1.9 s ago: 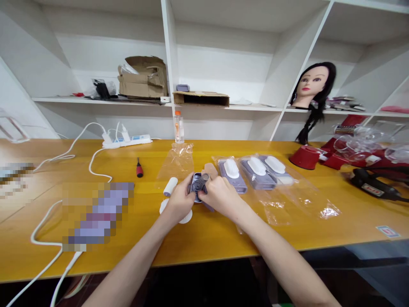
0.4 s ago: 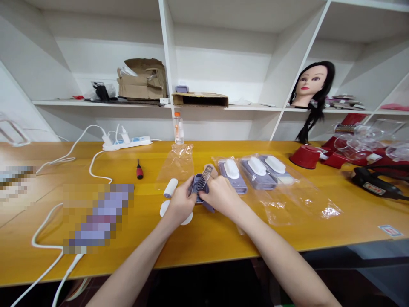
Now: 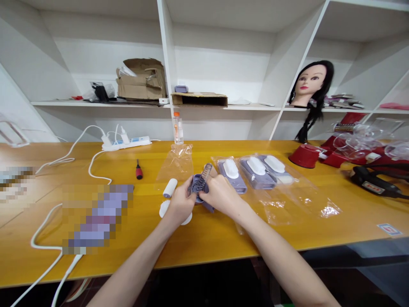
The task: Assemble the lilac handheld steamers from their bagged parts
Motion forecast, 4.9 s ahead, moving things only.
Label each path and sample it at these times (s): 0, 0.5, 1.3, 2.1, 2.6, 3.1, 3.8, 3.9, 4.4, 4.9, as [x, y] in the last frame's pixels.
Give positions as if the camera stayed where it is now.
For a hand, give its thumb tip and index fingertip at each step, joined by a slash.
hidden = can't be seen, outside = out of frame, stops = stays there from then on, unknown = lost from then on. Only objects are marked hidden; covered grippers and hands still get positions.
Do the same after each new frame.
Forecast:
metal coil spring: [204, 175] [201, 176] [203, 174] [198, 178] [199, 181] [198, 180] [199, 182] [199, 181] [203, 177] [216, 173]
left hand: [196, 192]/[200, 176] [196, 195]/[199, 175] [194, 193]/[198, 174] [194, 195]/[200, 178] [193, 195]/[200, 187] [196, 194]/[202, 178] [196, 191]/[202, 184] [196, 191]/[202, 183] [197, 192]/[198, 173] [191, 181]/[197, 172]
right hand: [204, 189]/[202, 184] [205, 188]/[199, 180] [203, 187]/[198, 179] [204, 188]/[199, 177] [204, 188]/[201, 174] [204, 189]/[200, 176] [202, 188]/[200, 176] [201, 188]/[200, 177] [203, 188]/[201, 176] [203, 183]/[202, 163]

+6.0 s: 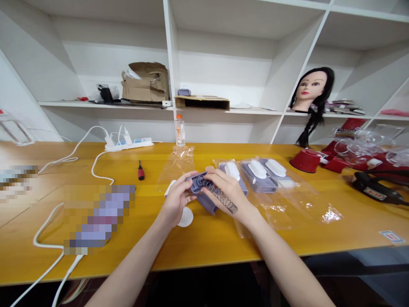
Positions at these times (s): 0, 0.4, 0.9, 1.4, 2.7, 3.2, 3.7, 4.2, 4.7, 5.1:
lilac plastic housing: [199, 183] [199, 183] [199, 185] [198, 184] [190, 182] [192, 182] [191, 183] [194, 181] stops
metal coil spring: [220, 196] [216, 197] [218, 195] [216, 198] [208, 200] [191, 200] [206, 207] [204, 167] [215, 184] [214, 187]
left hand: [193, 180]/[196, 172] [196, 181]/[197, 174] [196, 180]/[199, 177] [191, 180]/[197, 175] [195, 183]/[191, 176] [191, 182]/[188, 175] [190, 185]/[186, 176] [188, 180]/[189, 174] [184, 177]/[191, 176] [184, 177]/[191, 175]
right hand: [206, 187]/[201, 177] [206, 189]/[200, 183] [206, 187]/[201, 180] [204, 189]/[198, 180] [199, 194]/[193, 181] [196, 190]/[197, 178] [192, 193]/[193, 179] [189, 196]/[193, 176] [198, 187]/[196, 179] [197, 186]/[196, 177]

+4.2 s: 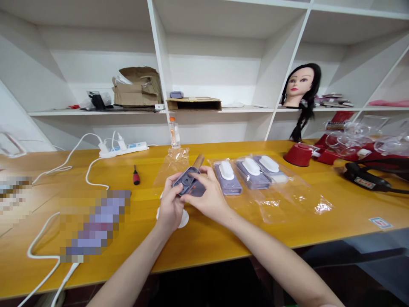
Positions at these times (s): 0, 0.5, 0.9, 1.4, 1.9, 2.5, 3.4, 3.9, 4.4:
metal coil spring: [196, 167] [208, 183] [206, 186] [209, 183] [211, 181] [209, 183] [202, 186] [211, 176] [209, 190]
left hand: [180, 181]/[181, 176] [177, 178]/[184, 177] [177, 178]/[184, 176] [176, 177]/[182, 175] [176, 177]/[183, 175] [185, 185]/[183, 177] [186, 184]/[185, 178] [186, 186]/[185, 177] [189, 186]/[187, 176]
right hand: [182, 196]/[185, 177] [191, 187]/[189, 179] [190, 186]/[188, 178] [192, 184]/[191, 177] [191, 183]/[191, 177] [191, 185]/[190, 178] [189, 188]/[189, 180] [192, 183]/[190, 180] [192, 187]/[192, 181]

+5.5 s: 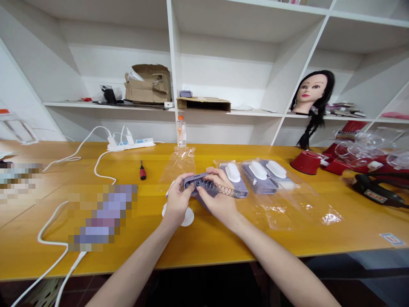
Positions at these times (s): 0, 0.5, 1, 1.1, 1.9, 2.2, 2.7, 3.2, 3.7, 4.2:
metal coil spring: [222, 189] [219, 194] [215, 199] [216, 198] [226, 187] [221, 193] [220, 196] [223, 190] [215, 205] [212, 218]
left hand: [197, 182]/[193, 175] [195, 184]/[195, 176] [195, 186]/[195, 175] [196, 185]/[194, 175] [195, 192]/[197, 171] [196, 193]/[198, 171] [196, 193]/[198, 173] [199, 188]/[192, 171] [195, 183]/[191, 175] [195, 181]/[190, 177]
right hand: [202, 186]/[203, 181] [202, 187]/[205, 183] [200, 187]/[206, 184] [201, 186]/[206, 184] [206, 181]/[208, 178] [206, 183]/[207, 179] [206, 182]/[208, 176] [204, 183]/[211, 175] [194, 189]/[202, 174] [199, 191]/[195, 180]

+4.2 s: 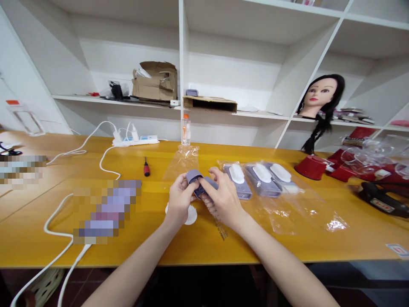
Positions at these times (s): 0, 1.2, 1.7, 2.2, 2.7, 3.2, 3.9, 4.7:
metal coil spring: [216, 218] [217, 224] [210, 230] [212, 230] [214, 230] [216, 226] stops
left hand: [201, 181]/[195, 176] [198, 183]/[199, 178] stops
right hand: [204, 191]/[200, 180] [204, 193]/[201, 187] [204, 194]/[199, 187] [205, 194]/[200, 189] [205, 193]/[201, 188] stops

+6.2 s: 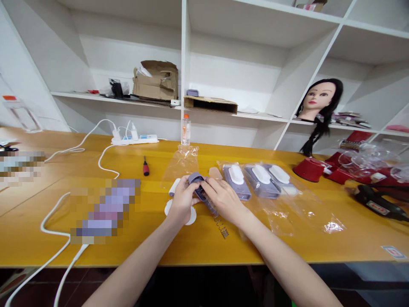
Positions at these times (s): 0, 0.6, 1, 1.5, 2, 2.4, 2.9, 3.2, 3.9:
metal coil spring: [217, 219] [221, 215] [206, 204] [207, 201] [220, 216] [203, 223] [214, 215] [200, 221] [194, 229]
left hand: [200, 184]/[196, 180] [199, 183]/[198, 179] [198, 181]/[199, 177] [198, 177]/[201, 178] [203, 182]/[201, 173] [199, 181]/[201, 173] [202, 180]/[201, 175] [195, 181]/[194, 177] [196, 186]/[196, 178]
right hand: [206, 190]/[201, 184] [206, 190]/[202, 182] [206, 191]/[200, 180] [207, 192]/[201, 182] [209, 190]/[202, 184] [207, 190]/[200, 182] [206, 190]/[201, 180] [205, 195]/[203, 170] [202, 193]/[198, 173]

